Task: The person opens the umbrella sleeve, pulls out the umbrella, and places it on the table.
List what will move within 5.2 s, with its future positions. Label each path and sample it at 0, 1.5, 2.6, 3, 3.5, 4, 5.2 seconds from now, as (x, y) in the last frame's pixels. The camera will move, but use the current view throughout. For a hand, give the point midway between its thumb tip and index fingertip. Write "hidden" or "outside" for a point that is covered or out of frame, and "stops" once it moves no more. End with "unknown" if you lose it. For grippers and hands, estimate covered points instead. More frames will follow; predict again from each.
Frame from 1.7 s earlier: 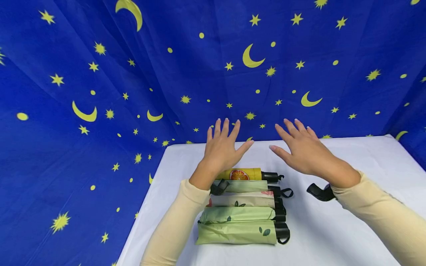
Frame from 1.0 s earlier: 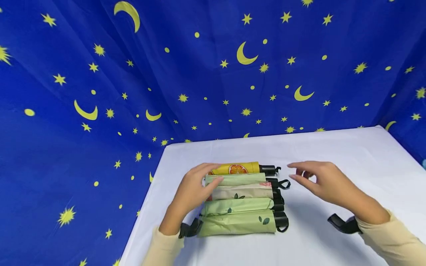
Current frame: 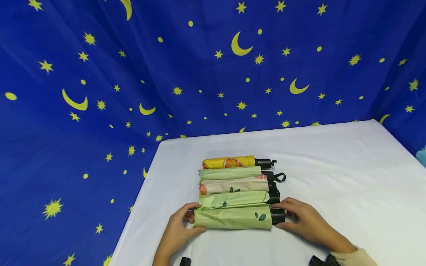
green umbrella sleeve with two-leaf print: (233, 218) (240, 201) (240, 206) (238, 207) (234, 206) (229, 207) (213, 207)
black and green striped folding umbrella: (278, 216) (296, 200) (302, 206) (305, 208) (305, 208) (307, 210) (319, 214)
left hand: (202, 217) (206, 201) (203, 208) (199, 207) (193, 207) (186, 209) (172, 211)
right hand: (273, 216) (285, 199) (294, 202) (302, 203) (314, 202) (322, 203) (354, 210)

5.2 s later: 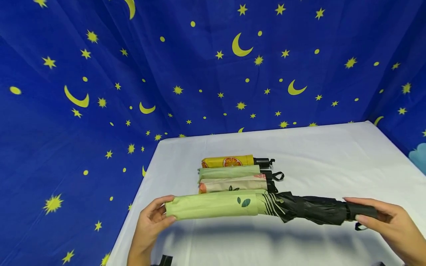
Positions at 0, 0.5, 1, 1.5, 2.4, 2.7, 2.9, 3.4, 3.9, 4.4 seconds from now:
green umbrella sleeve with two-leaf print: (213, 205) (209, 213) (214, 224) (220, 225) stops
black and green striped folding umbrella: (317, 209) (325, 221) (325, 229) (321, 225) stops
light green leaf-patterned umbrella sleeve: hidden (232, 198) (232, 198) (232, 198) (232, 200) (232, 200) (231, 197) (233, 181) (240, 183) (237, 185)
black and yellow folding umbrella: hidden (273, 196) (273, 196) (273, 196) (273, 199) (273, 201) (275, 196) (287, 180) (298, 186) (299, 188)
left hand: (173, 208) (172, 216) (182, 226) (179, 218) (206, 201) (206, 202) (204, 198) (199, 182) (211, 185) (209, 187)
right hand: (350, 207) (367, 223) (360, 230) (354, 217) (270, 199) (270, 200) (270, 195) (282, 179) (288, 184) (291, 184)

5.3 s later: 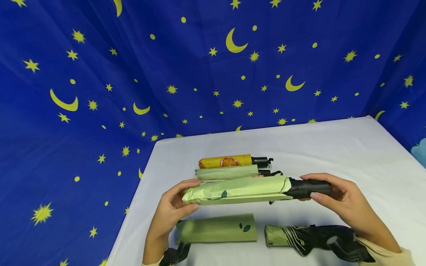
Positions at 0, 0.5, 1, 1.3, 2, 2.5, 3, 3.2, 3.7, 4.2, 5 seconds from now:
light green leaf-patterned umbrella sleeve: (238, 190) (234, 192) (231, 194) (229, 195) (223, 194) (216, 192) (206, 194) (212, 201) (218, 209) (219, 205) (219, 205)
black and yellow folding umbrella: (309, 189) (311, 191) (315, 193) (318, 195) (319, 194) (323, 194) (325, 197) (318, 204) (312, 214) (300, 213) (300, 213)
left hand: (196, 195) (192, 194) (190, 197) (188, 197) (181, 195) (174, 194) (169, 195) (177, 196) (192, 209) (193, 187) (203, 188)
right hand: (306, 186) (316, 188) (326, 189) (332, 191) (341, 191) (354, 192) (362, 196) (353, 201) (341, 212) (320, 189) (265, 186)

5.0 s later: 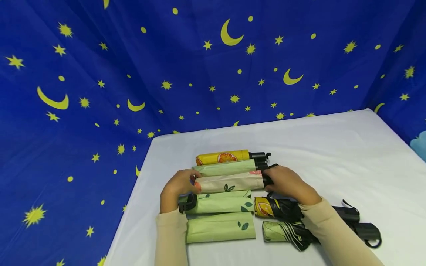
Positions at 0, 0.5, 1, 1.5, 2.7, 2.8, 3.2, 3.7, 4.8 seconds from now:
cream umbrella sleeve with pink fruit print: (229, 183) (225, 175) (232, 147) (235, 150) (241, 151) (241, 151) (238, 150) (232, 150) (227, 149)
black and yellow folding umbrella: (267, 178) (268, 169) (289, 136) (294, 140) (305, 143) (307, 143) (303, 141) stops
left hand: (200, 186) (195, 180) (190, 150) (195, 152) (198, 155) (199, 155) (195, 154) (188, 153) (183, 154)
right hand: (262, 182) (260, 170) (281, 135) (287, 135) (307, 137) (310, 137) (307, 132) (296, 137) (298, 139)

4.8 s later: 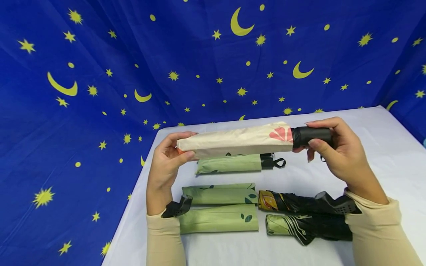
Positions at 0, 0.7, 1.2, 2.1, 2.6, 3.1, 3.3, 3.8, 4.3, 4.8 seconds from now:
cream umbrella sleeve with pink fruit print: (235, 140) (233, 140) (232, 138) (231, 137) (227, 136) (227, 135) (227, 136) (226, 136) stops
black and yellow folding umbrella: (312, 137) (313, 134) (314, 132) (316, 130) (317, 129) (318, 129) (319, 129) (320, 128) stops
left hand: (190, 145) (185, 140) (183, 139) (179, 139) (177, 138) (177, 138) (176, 138) (176, 139) (174, 138) (172, 137)
right hand: (308, 133) (316, 127) (319, 124) (325, 122) (330, 120) (332, 120) (334, 120) (336, 118) (340, 117) (344, 115)

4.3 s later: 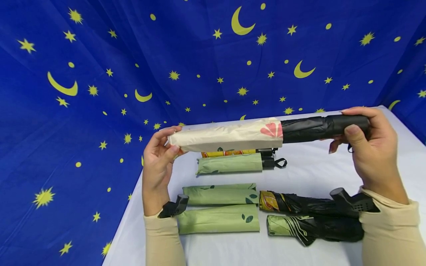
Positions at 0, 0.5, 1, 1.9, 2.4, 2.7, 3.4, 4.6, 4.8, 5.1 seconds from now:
cream umbrella sleeve with pink fruit print: (226, 136) (224, 136) (222, 136) (218, 135) (215, 135) (213, 135) (205, 133) (225, 177) stops
black and yellow folding umbrella: (323, 128) (324, 127) (323, 126) (326, 125) (327, 124) (326, 124) (326, 122) (315, 175) (316, 182) (313, 184)
left hand: (175, 139) (172, 138) (171, 137) (168, 137) (165, 137) (162, 138) (161, 136) (195, 171) (193, 170) (192, 166)
right hand: (342, 117) (347, 115) (348, 114) (356, 114) (359, 113) (362, 112) (376, 108) (349, 168) (344, 177) (340, 181)

